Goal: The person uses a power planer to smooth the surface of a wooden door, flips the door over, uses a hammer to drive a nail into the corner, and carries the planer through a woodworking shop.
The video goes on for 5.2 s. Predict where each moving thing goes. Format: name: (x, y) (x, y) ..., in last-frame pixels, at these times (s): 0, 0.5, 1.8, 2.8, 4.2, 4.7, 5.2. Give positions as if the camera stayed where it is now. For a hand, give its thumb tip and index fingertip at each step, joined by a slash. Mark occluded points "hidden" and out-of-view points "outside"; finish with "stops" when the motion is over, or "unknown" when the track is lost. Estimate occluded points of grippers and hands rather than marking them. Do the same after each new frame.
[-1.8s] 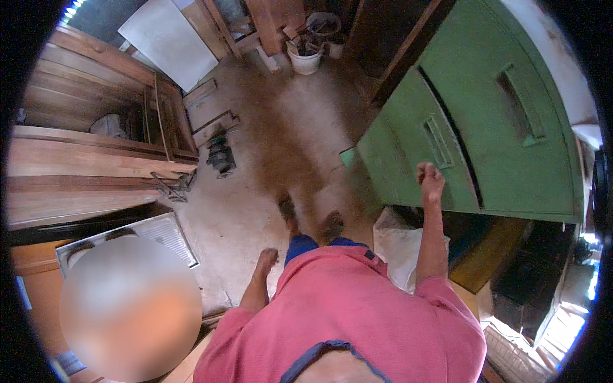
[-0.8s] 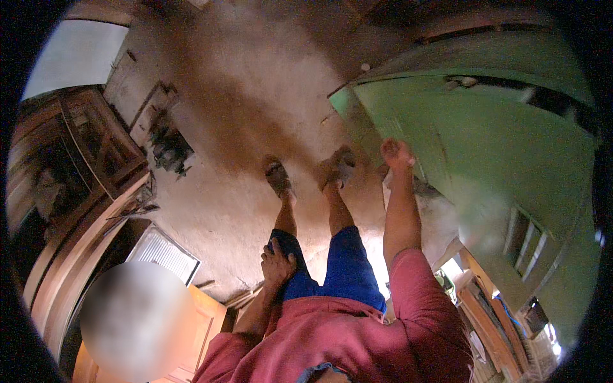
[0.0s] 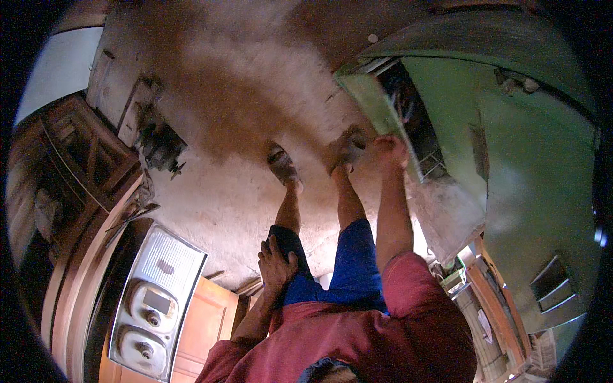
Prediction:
power planer with coiled cord: (402, 103) (402, 103) (384, 259) (350, 274) (429, 322) (462, 309) (481, 294)
green metal cabinet drawer: (388, 120) (364, 153) (364, 153) (364, 153) hidden hidden hidden
left hand: (291, 254)/(270, 237) (298, 252)/(276, 236) (205, 200)/(201, 202) (282, 165)/(274, 171) (467, 281)/(465, 276) (488, 259)/(486, 255) (491, 249)/(489, 249)
right hand: (391, 136)/(391, 135) (382, 139)/(382, 140) (382, 249)/(389, 242) (344, 268)/(340, 266) (423, 314)/(421, 314) (460, 303)/(456, 302) (477, 290)/(475, 291)

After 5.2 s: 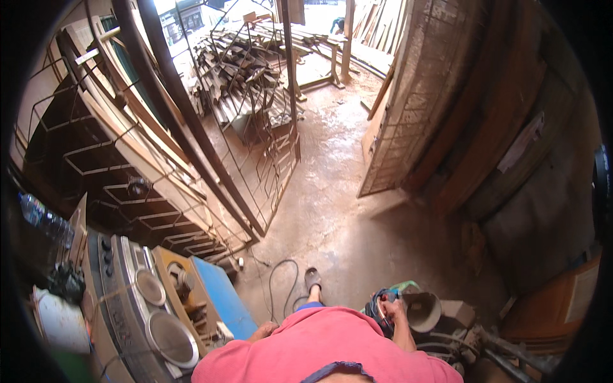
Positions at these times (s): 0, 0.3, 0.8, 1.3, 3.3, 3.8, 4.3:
power planer with coiled cord: (383, 309) (383, 283) (371, 222) (350, 164) (369, 67) (381, 61) (393, 62)
left hand: (278, 325)/(276, 330) (268, 232)/(268, 235) (281, 238)/(279, 245) (291, 195)/(290, 201) (364, 65)/(368, 65) (377, 61)/(379, 61) (392, 62)/(393, 63)
right hand: (385, 308)/(386, 311) (377, 285)/(378, 287) (369, 225)/(374, 229) (350, 163)/(354, 168) (368, 65)/(369, 68) (379, 57)/(381, 59) (394, 59)/(395, 61)

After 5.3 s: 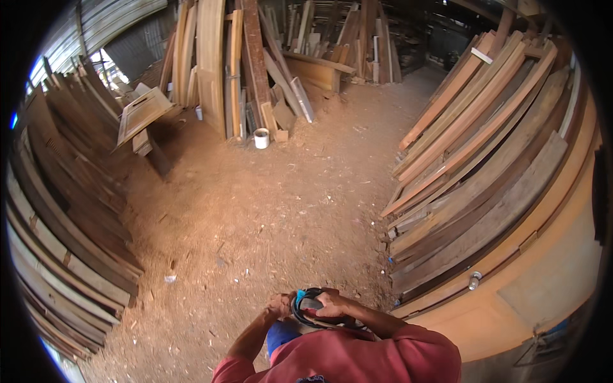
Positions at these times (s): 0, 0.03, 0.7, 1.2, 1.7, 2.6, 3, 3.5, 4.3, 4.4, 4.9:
power planer with coiled cord: (312, 306) (304, 302) (256, 246) (258, 186) (272, 169) (244, 136) (223, 138) (196, 160) (149, 225) (142, 235) (111, 283)
left hand: (296, 308)/(296, 298) (290, 302)/(289, 293) (242, 241)/(241, 239) (227, 260)/(226, 257) (198, 215)/(198, 216) (203, 174)/(205, 177) (182, 170)/(184, 173) (236, 201)/(239, 200) (178, 271)/(181, 275) (182, 274)/(185, 277) (189, 320)/(191, 318)
right hand: (315, 315)/(313, 307) (307, 311)/(306, 303) (253, 246)/(255, 243) (255, 188)/(260, 188) (269, 170)/(271, 172) (244, 137)/(249, 137) (225, 140)/(228, 139) (199, 158)/(199, 158) (153, 224)/(153, 222) (146, 234)/(147, 233) (111, 283)/(113, 282)

